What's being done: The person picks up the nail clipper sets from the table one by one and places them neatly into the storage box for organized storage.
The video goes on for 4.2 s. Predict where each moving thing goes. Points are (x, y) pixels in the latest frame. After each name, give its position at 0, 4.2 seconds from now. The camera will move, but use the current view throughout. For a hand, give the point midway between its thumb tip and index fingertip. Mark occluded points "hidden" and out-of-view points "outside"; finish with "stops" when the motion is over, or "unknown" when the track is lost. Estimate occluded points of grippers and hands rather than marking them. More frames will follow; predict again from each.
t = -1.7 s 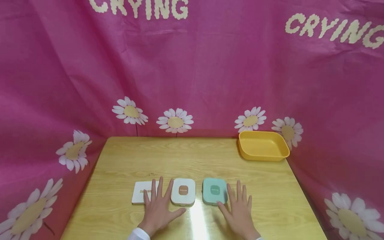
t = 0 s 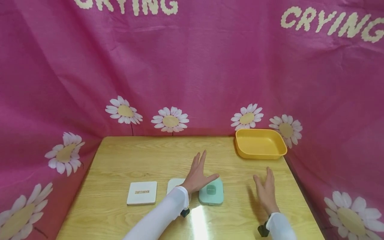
left hand: (213, 160) (237, 141)
right hand: (262, 168) (279, 147)

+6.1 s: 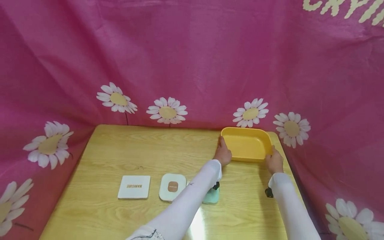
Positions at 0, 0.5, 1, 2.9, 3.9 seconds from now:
yellow plastic storage box: (247, 144) (245, 144) (240, 143) (215, 141) (201, 139)
right hand: (271, 149) (270, 148) (264, 148) (240, 144) (225, 140)

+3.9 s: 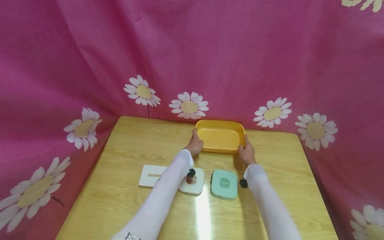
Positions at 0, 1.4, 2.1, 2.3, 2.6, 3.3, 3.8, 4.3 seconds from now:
yellow plastic storage box: (220, 136) (202, 134) (202, 134) (201, 135) stops
left hand: (200, 133) (182, 132) (182, 132) (180, 129) (176, 130) (168, 153) (157, 171) (154, 174)
right hand: (244, 138) (226, 137) (225, 137) (225, 135) (216, 136) (186, 155) (168, 170) (160, 174)

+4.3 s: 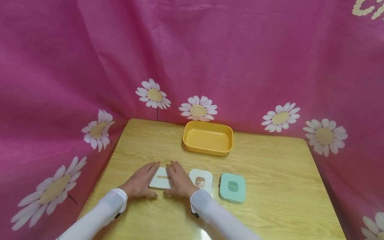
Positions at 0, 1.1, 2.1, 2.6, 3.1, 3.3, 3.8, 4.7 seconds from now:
white rectangular manicure case: (161, 178) (164, 178) (165, 177) (171, 175) (182, 172) (184, 171) (194, 169) (209, 168)
left hand: (163, 176) (168, 176) (171, 175) (176, 172) (186, 169) (188, 167) (185, 142) (192, 137)
right hand: (169, 176) (171, 177) (172, 178) (177, 176) (187, 171) (190, 171) (199, 168) (211, 167)

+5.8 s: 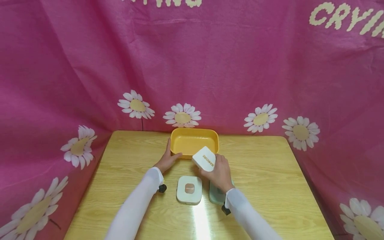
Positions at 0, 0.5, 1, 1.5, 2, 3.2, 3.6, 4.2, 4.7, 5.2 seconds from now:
white rectangular manicure case: (206, 160) (207, 153) (207, 147) (207, 143) (205, 141) (203, 144) stops
right hand: (209, 161) (209, 155) (209, 149) (209, 146) (207, 143) (203, 141) (203, 144) stops

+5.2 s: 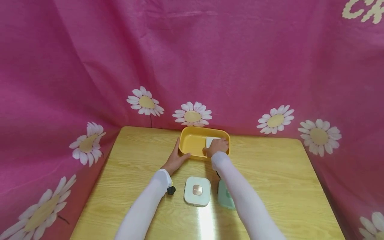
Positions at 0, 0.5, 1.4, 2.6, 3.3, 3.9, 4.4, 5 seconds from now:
right hand: (212, 147) (213, 146) (209, 142) (202, 177) (198, 187) (198, 190) stops

